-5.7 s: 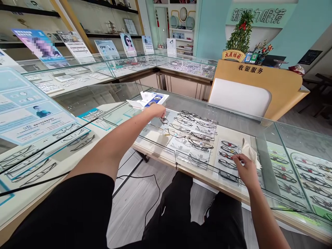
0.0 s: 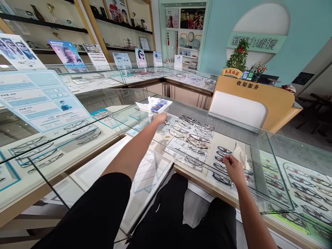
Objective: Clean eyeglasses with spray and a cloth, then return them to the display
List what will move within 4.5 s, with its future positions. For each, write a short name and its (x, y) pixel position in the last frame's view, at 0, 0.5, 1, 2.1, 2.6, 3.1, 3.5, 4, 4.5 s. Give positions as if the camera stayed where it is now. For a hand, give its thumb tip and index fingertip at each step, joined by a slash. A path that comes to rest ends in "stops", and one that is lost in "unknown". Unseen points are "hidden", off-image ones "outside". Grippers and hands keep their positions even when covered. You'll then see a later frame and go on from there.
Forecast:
round thin-rimmed eyeglasses: (167, 121) (165, 126) (152, 160) hidden hidden (155, 121) stops
left hand: (168, 111)/(167, 119) (164, 118)/(162, 124) (153, 156)/(154, 159) unknown

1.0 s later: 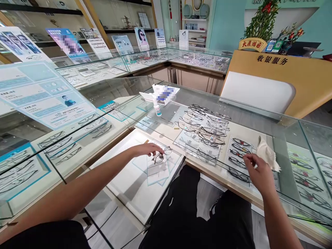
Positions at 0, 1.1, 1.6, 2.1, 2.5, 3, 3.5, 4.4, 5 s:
round thin-rimmed eyeglasses: (162, 156) hidden hidden (162, 111) stops
bunch of thin metal eyeglasses: (188, 125) (188, 125) (188, 125) (188, 125) (188, 125) (187, 125) (190, 124) (158, 158) (163, 139)

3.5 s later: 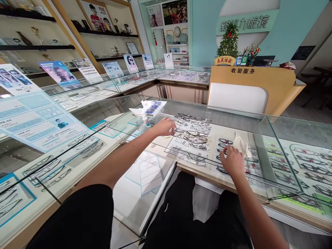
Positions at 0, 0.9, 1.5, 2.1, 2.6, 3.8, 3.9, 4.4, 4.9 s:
bunch of thin metal eyeglasses: (176, 130) (148, 162) (154, 148) (155, 145) stops
left hand: (172, 133)/(172, 134) (144, 163)/(144, 164) (150, 149)/(150, 150) (152, 145)/(151, 148) (154, 144)/(154, 144) (156, 142)/(156, 143) (154, 147)/(154, 146) (157, 153)/(151, 148) (160, 150)/(147, 142)

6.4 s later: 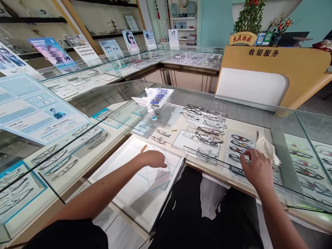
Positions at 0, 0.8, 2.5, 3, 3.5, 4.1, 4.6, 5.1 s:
thin wire-frame eyeglasses: (190, 117) (189, 116) (169, 121) stops
black-framed eyeglasses: (192, 111) (192, 111) (192, 111) (192, 111) (192, 111) (192, 111) (194, 111) (185, 113)
left hand: (168, 167)/(163, 167) (187, 125)/(187, 122) (171, 124)/(169, 122) (171, 125)/(168, 123) (166, 128)/(166, 127) (185, 147)/(184, 150) (190, 117)/(190, 117) (184, 121)/(184, 117)

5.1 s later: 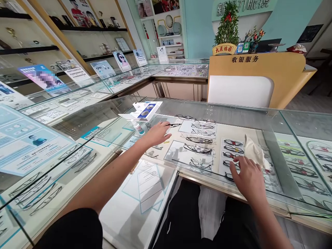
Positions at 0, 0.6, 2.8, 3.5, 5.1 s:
black-framed eyeglasses: (173, 125) (157, 191) (162, 128) stops
black-framed eyeglasses: (185, 118) (185, 118) (185, 118) (185, 118) (155, 170)
left hand: (171, 134)/(171, 130) (153, 198)/(147, 199) (159, 131)/(159, 132) (165, 186)/(169, 189) (152, 176)/(149, 180)

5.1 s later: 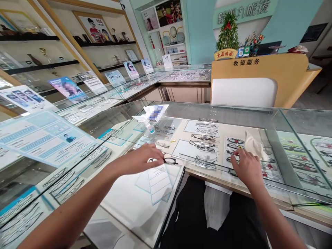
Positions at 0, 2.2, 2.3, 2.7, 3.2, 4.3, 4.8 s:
black-framed eyeglasses: (165, 160) (171, 125) stops
dark-rimmed eyeglasses with tag: (203, 146) (203, 146) (203, 146) (203, 146) (199, 146) (170, 151) (173, 147)
left hand: (164, 162)/(161, 168) (173, 126)/(172, 126) (173, 129)/(172, 127) (171, 167)/(169, 169) (144, 137)/(142, 137) (147, 135)/(136, 134) (147, 135)/(137, 134)

